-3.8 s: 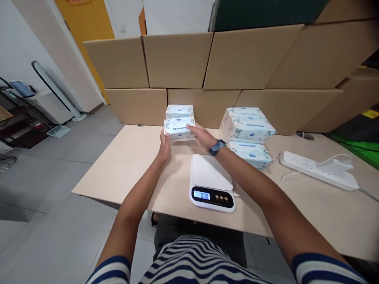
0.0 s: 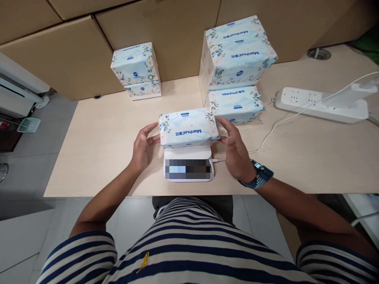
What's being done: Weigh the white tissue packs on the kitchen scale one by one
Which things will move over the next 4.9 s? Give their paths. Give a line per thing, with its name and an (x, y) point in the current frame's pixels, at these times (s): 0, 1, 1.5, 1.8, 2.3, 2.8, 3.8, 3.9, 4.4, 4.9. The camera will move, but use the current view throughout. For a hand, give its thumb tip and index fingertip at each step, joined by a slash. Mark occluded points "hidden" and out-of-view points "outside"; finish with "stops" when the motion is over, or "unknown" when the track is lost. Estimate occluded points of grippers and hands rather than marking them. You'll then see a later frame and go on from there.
left hand: (141, 134)/(155, 126) (131, 131)/(154, 126) (136, 130)/(155, 130) (135, 130)/(154, 130) (136, 131)/(154, 129) (141, 127)/(152, 126) (147, 128)/(152, 129) (147, 131)/(155, 139) (158, 146)/(162, 135) (166, 152)/(157, 121)
right hand: (227, 140)/(217, 117) (226, 138)/(221, 114) (226, 139)/(224, 113) (225, 140)/(221, 115) (227, 138)/(227, 113) (228, 138)/(227, 113) (225, 143)/(217, 140) (218, 151)/(219, 145) (206, 150)/(214, 140) (200, 152)/(217, 140)

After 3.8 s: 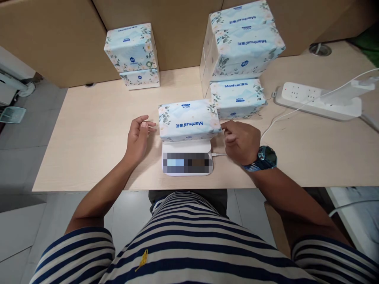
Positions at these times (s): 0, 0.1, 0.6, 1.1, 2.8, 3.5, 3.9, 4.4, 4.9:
white floral tissue pack: (188, 120) (188, 120) (188, 120) (188, 120) (255, 75) (249, 78) (248, 82) stops
white floral tissue pack: (130, 47) (130, 47) (130, 47) (130, 47) (130, 47) (130, 47) (130, 47) (130, 47) outside
left hand: (145, 120)/(150, 121) (145, 122)/(153, 132) (157, 139)/(160, 128) (165, 145)/(155, 113) (211, 62)/(232, 60) (204, 72)/(224, 72) (178, 71)/(189, 75) (74, 48)/(79, 47) outside
right hand: (227, 137)/(216, 134) (219, 145)/(218, 140) (206, 144)/(213, 135) (199, 147)/(215, 134) (308, 76)/(279, 65) (289, 80)/(252, 87) (276, 95)/(294, 70) (152, 34)/(171, 47) outside/(101, 4)

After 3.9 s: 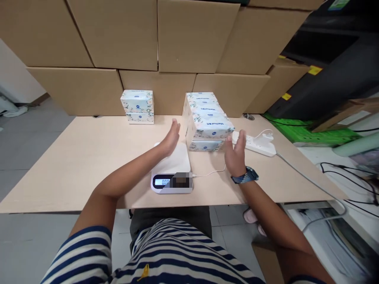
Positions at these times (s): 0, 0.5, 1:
white floral tissue pack: (137, 101) (137, 101) (118, 79)
left hand: (171, 118)/(177, 120) (107, 97)/(107, 96) (82, 83)/(98, 75)
right hand: (226, 136)/(235, 126) (158, 99)/(167, 104) (141, 86)/(133, 84)

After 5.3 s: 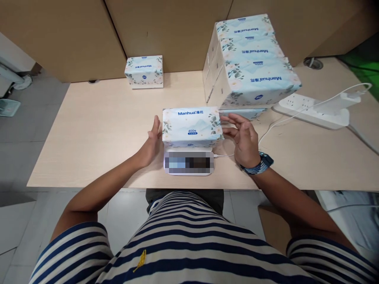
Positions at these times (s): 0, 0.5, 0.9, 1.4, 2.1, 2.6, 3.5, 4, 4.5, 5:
white floral tissue pack: (192, 127) (192, 127) (192, 127) (192, 127) (192, 127) (192, 127) (192, 127) (225, 116) (243, 126) (235, 125)
right hand: (245, 122)/(227, 114) (238, 123)/(228, 115) (239, 123)/(229, 115) (236, 124)/(227, 116) (236, 124)/(227, 116) (235, 124)/(226, 116) (305, 119)/(328, 101) (235, 164)/(257, 119) (267, 138)/(263, 124) (262, 131)/(257, 117)

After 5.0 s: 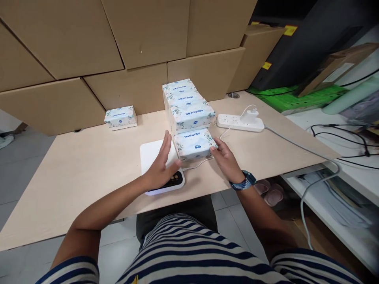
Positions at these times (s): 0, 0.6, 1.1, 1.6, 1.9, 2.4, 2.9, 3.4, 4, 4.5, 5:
white floral tissue pack: (195, 145) (179, 139) stops
white floral tissue pack: (121, 118) (121, 118) (88, 106) (85, 96) (150, 143) (158, 154) (161, 152) stops
left hand: (180, 162)/(172, 132) (106, 116)/(99, 115) (69, 103)/(76, 99) (64, 205)/(28, 116) (130, 177)/(118, 150) (138, 172)/(137, 158) (138, 159)/(142, 153) (139, 161)/(143, 154) (143, 167)/(143, 166) stops
right hand: (210, 146)/(210, 137) (103, 99)/(113, 90) (92, 86)/(98, 100) (156, 166)/(156, 86) (178, 157)/(176, 127) (175, 159)/(166, 148) (170, 165)/(162, 151) (172, 164)/(169, 143) (179, 159)/(172, 146) stops

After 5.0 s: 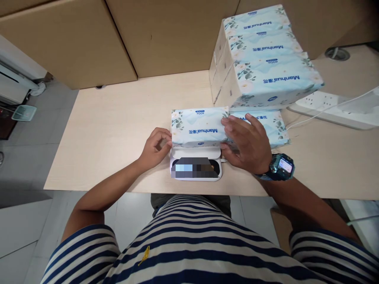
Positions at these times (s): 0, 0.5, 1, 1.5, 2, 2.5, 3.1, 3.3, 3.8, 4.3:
left hand: (171, 143)/(171, 143) (172, 143)/(171, 143) (172, 144)/(171, 143) (164, 138)/(167, 133) (152, 129)/(158, 124) (153, 126)/(160, 129) (155, 132)/(162, 125) (155, 131)/(162, 125) (157, 133)/(164, 126) (162, 137)/(167, 125)
right hand: (222, 143)/(227, 128) (221, 143)/(226, 128) (221, 143)/(225, 129) (222, 149)/(228, 122) (249, 139)/(243, 120) (243, 142)/(238, 125) (246, 141)/(238, 124) (244, 141)/(235, 126) (243, 153)/(228, 128) (237, 157)/(224, 131)

